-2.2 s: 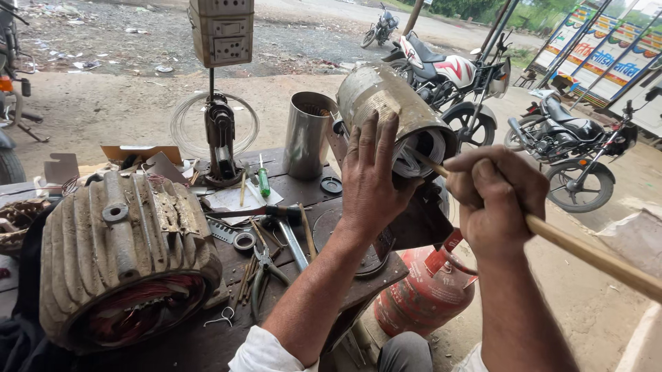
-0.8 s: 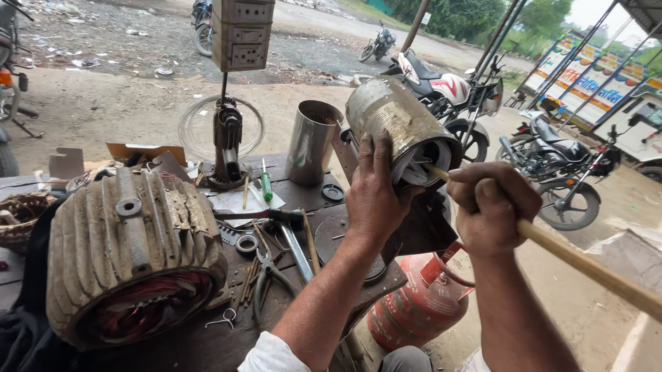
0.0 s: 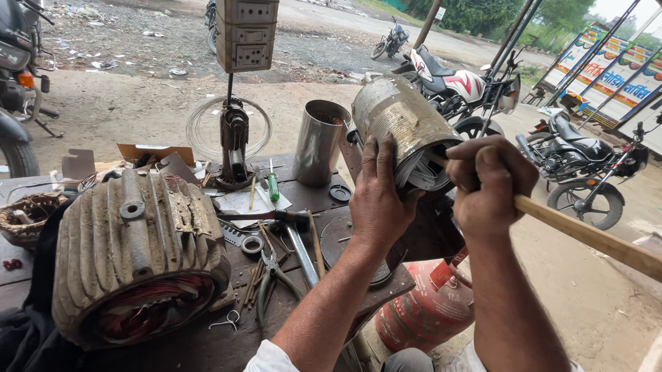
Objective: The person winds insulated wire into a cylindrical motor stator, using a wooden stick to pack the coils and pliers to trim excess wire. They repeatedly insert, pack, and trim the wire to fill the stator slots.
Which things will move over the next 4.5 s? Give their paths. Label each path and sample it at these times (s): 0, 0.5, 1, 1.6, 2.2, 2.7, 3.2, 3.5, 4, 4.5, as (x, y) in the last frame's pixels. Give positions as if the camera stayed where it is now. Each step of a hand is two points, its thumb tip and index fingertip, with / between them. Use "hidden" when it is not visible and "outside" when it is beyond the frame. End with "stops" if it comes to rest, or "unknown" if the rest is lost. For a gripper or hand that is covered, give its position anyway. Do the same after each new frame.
long wooden stick: (533, 209) (510, 268) (533, 243) (556, 245) (503, 244) (561, 291) (533, 253) (508, 226) (501, 284) (582, 305)
left hand: (420, 193)/(384, 133) (406, 193)/(389, 128) (394, 191)/(379, 131) (423, 220)/(424, 194) (425, 232)/(424, 207) (414, 230)/(418, 220) (416, 227)/(420, 224) (418, 230)/(419, 216) (416, 233)/(415, 221) (428, 227)/(436, 213)
right hand: (492, 152)/(459, 159) (474, 218)/(461, 232) (529, 206)/(485, 194) (594, 241)/(538, 223) (451, 167)/(430, 180) (594, 301)/(529, 272) (493, 196)/(457, 190) (459, 169)/(437, 174) (469, 260)/(450, 257) outside/(576, 305)

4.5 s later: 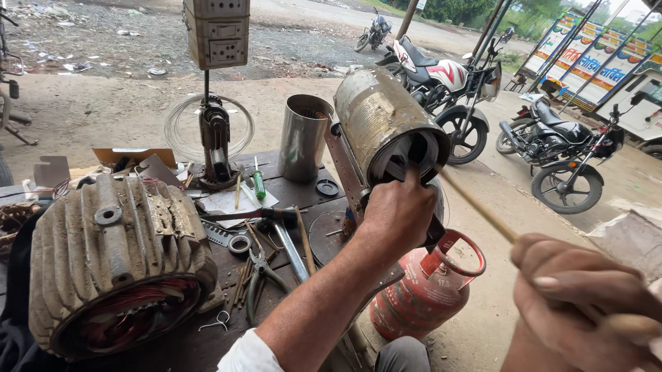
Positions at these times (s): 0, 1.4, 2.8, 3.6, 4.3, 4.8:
long wooden stick: (559, 283) (526, 214) hidden (335, 260) (321, 262) (312, 256)
dark metal swivel stand: (354, 191) (354, 191) (377, 218) (341, 211) (347, 215) (366, 181)
coil of white insulated wire: (439, 202) (439, 202) (431, 209) (402, 213) (404, 214) (348, 221)
left hand: (413, 216)/(420, 202) (424, 231)/(418, 209) (362, 197)/(359, 180) (359, 149)/(342, 122) (338, 198)/(299, 149) (276, 126)/(241, 99)
right hand: (634, 328)/(553, 283) (554, 197)/(492, 195) (494, 257)/(485, 252) (290, 288)/(289, 272) (329, 281)/(335, 258) (346, 280)/(353, 274)

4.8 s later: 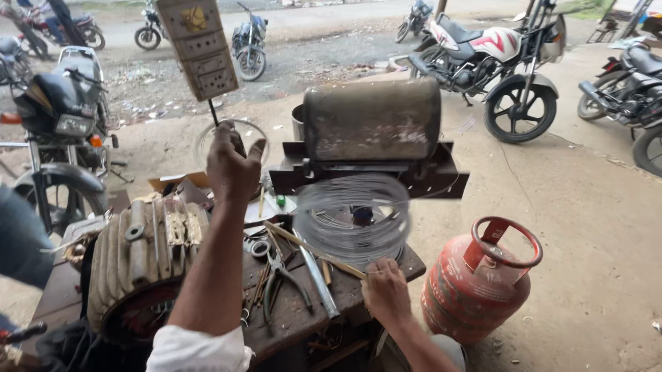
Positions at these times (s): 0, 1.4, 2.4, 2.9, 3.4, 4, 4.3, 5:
long wooden stick: (326, 255) (566, 270) (465, 214) (445, 244) (563, 313) (327, 247) (332, 242) (297, 229)
cylindrical motor stator with white windings: (372, 121) (366, 126) (363, 124) (361, 126) (362, 131) (362, 131) (362, 131) (370, 124)
dark metal swivel stand: (367, 178) (357, 217) (359, 220) (359, 220) (359, 220) (359, 220) (359, 220) (376, 216)
coil of white insulated wire: (352, 219) hidden (308, 174) stops
left hand: (267, 139)/(234, 121) (347, 162)/(317, 104) (356, 190)/(348, 163) (354, 192)/(336, 173) (303, 225)/(279, 200) (266, 262)/(257, 246) (287, 235)/(275, 218) (355, 256)/(342, 224)
right hand: (362, 278)/(368, 271) outside/(659, 319) (450, 167)/(404, 159) (479, 215)/(404, 187) (539, 290)/(522, 269) (316, 281)/(310, 261) (369, 266)/(369, 258) (408, 220)/(419, 204)

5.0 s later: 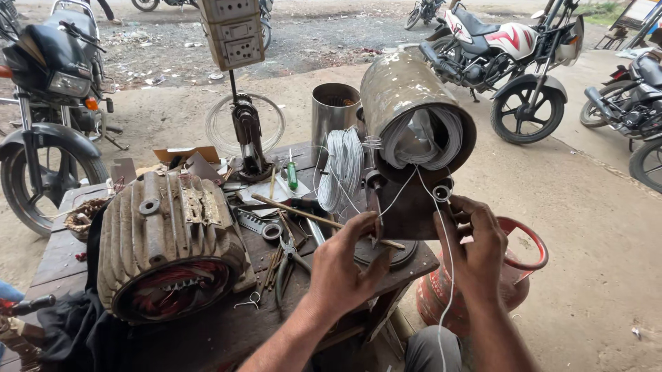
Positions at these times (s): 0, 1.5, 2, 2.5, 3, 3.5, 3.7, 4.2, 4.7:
cylindrical motor stator with white windings: (414, 112) (415, 108) (417, 111) (415, 106) (415, 104) (416, 108) (417, 108) (420, 114) (429, 132)
dark metal swivel stand: (405, 209) (418, 215) (418, 215) (418, 215) (418, 215) (418, 215) (418, 215) (407, 210) (415, 213)
left hand: (383, 248)/(372, 215) (386, 181)/(404, 154) (415, 198)/(411, 181) (404, 188)/(412, 164) (418, 171)/(416, 149) (423, 166)/(426, 152) (414, 203)/(412, 169) outside/(505, 351) outside/(513, 366)
right hand: (438, 216)/(451, 200) (425, 190)/(423, 168) (426, 215)/(428, 202) (440, 178)/(436, 169) (450, 178)/(457, 180) (446, 180)/(448, 181) (437, 194)/(439, 171) (452, 218)/(454, 199) (453, 218)/(456, 206)

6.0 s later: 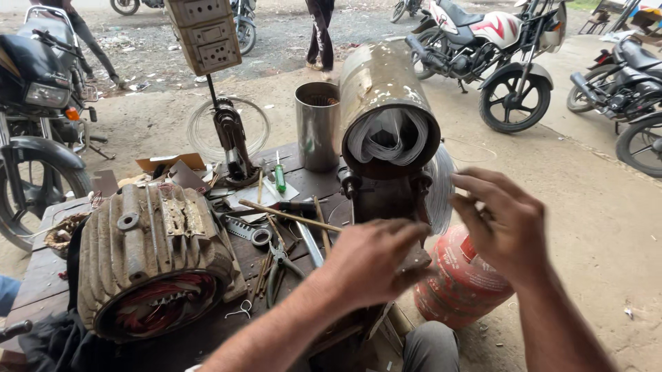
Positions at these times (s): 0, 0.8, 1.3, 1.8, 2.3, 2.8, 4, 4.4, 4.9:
cylindrical motor stator with white windings: (387, 109) (386, 95) (384, 95) (385, 96) (387, 101) (386, 97) (386, 106) stops
coil of white insulated wire: (440, 188) (442, 217) stops
left hand: (431, 274)/(425, 224) (370, 155)/(390, 119) (385, 171)/(386, 129) (379, 156)/(378, 136) (381, 174)/(391, 125) (362, 154)/(374, 123) (362, 169)/(309, 122) (374, 160)/(327, 119) (376, 157)/(331, 109)
right hand: (454, 200)/(456, 183) (401, 169)/(418, 166) (415, 166)/(418, 158) (406, 158)/(412, 163) (406, 165)/(411, 170) (400, 164)/(402, 168) (403, 181)/(390, 153) (407, 194)/(390, 178) (403, 193)/(396, 176)

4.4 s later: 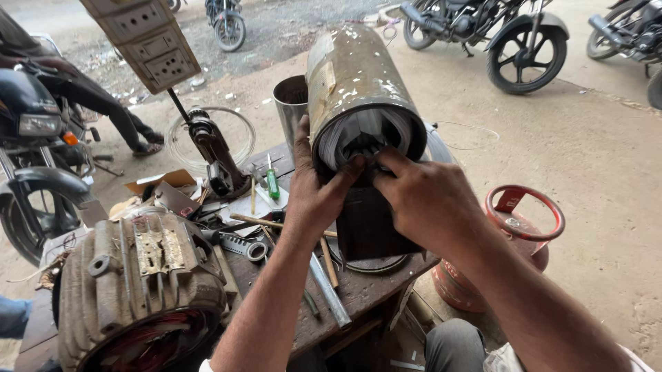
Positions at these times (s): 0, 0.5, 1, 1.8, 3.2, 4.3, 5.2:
cylindrical motor stator with white windings: (364, 101) (363, 102) (361, 105) (359, 112) (370, 105) (378, 98) (371, 100)
dark metal swivel stand: (367, 222) (367, 222) (373, 215) (352, 224) (385, 224) stops
coil of white insulated wire: (440, 150) (440, 150) (434, 187) hidden (293, 173) stops
left hand: (357, 164)/(302, 121) (359, 161)/(302, 112) (360, 229)/(301, 163) (333, 178)/(275, 105) (375, 172)/(368, 142) (390, 180)/(370, 137) (361, 182)/(375, 148)
right hand: (400, 198)/(378, 181) (394, 198)/(384, 179) (507, 278)/(513, 266) (519, 291)/(521, 283) (431, 176)/(429, 167) (414, 161)/(430, 161) (421, 190)/(417, 172)

